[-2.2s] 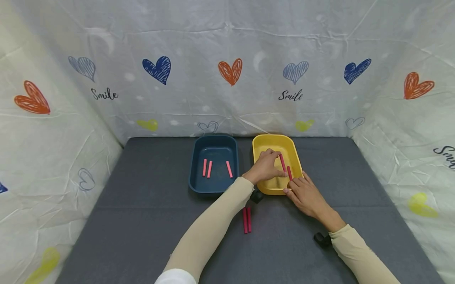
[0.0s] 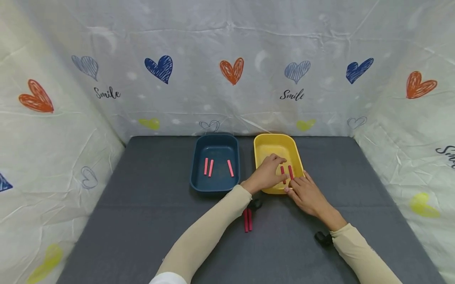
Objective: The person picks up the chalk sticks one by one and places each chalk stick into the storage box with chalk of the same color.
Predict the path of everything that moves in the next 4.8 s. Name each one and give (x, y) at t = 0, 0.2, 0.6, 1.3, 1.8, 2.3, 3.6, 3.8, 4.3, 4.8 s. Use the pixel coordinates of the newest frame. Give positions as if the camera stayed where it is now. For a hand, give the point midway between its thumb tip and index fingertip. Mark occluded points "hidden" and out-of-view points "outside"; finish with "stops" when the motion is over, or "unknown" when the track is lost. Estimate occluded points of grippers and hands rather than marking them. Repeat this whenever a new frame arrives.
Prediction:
dark pink chalk stick: (246, 221) (246, 221) (246, 221) (246, 221) (246, 221) (246, 221) (246, 218) (246, 219) (245, 216) (247, 212)
left hand: (272, 167) (274, 172) (270, 183) (238, 194) (234, 201) (233, 209) (233, 217) (233, 217) (232, 214) (234, 208)

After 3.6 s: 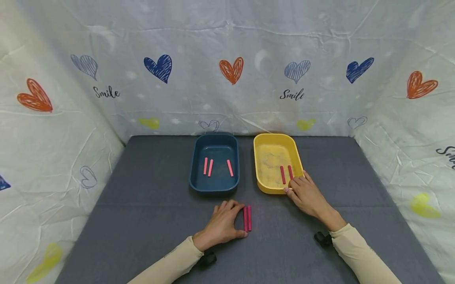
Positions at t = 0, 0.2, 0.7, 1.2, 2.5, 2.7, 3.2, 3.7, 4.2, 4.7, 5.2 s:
dark pink chalk stick: (245, 219) (245, 219) (245, 217) (246, 212) (263, 173) (267, 169) (271, 163) (274, 159) (278, 162) (278, 164) (277, 169)
left hand: (232, 217) (232, 217) (231, 214) (233, 208) (249, 172) (252, 168) (257, 163) (260, 160) (263, 162) (264, 164) (263, 170)

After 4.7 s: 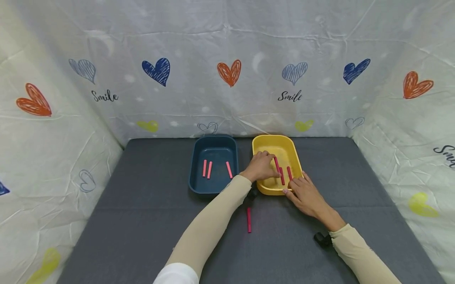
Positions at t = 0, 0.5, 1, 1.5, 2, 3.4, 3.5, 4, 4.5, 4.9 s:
dark pink chalk stick: (277, 165) (276, 170) (275, 173) (279, 175) stops
left hand: (263, 165) (262, 171) (262, 172) (262, 169) (258, 171) (237, 195) (235, 196) (235, 207) (236, 213) (235, 217)

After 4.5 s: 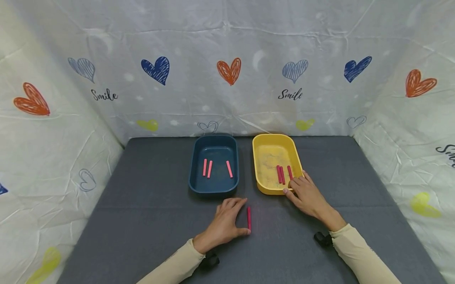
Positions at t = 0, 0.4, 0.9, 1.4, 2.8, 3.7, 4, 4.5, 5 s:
dark pink chalk stick: (250, 219) (249, 219) (250, 220) (248, 219) (246, 178) (262, 159) (267, 157) (269, 156) (270, 159)
left hand: (235, 213) (235, 216) (236, 218) (236, 217) (233, 178) (248, 160) (253, 158) (255, 157) (257, 159)

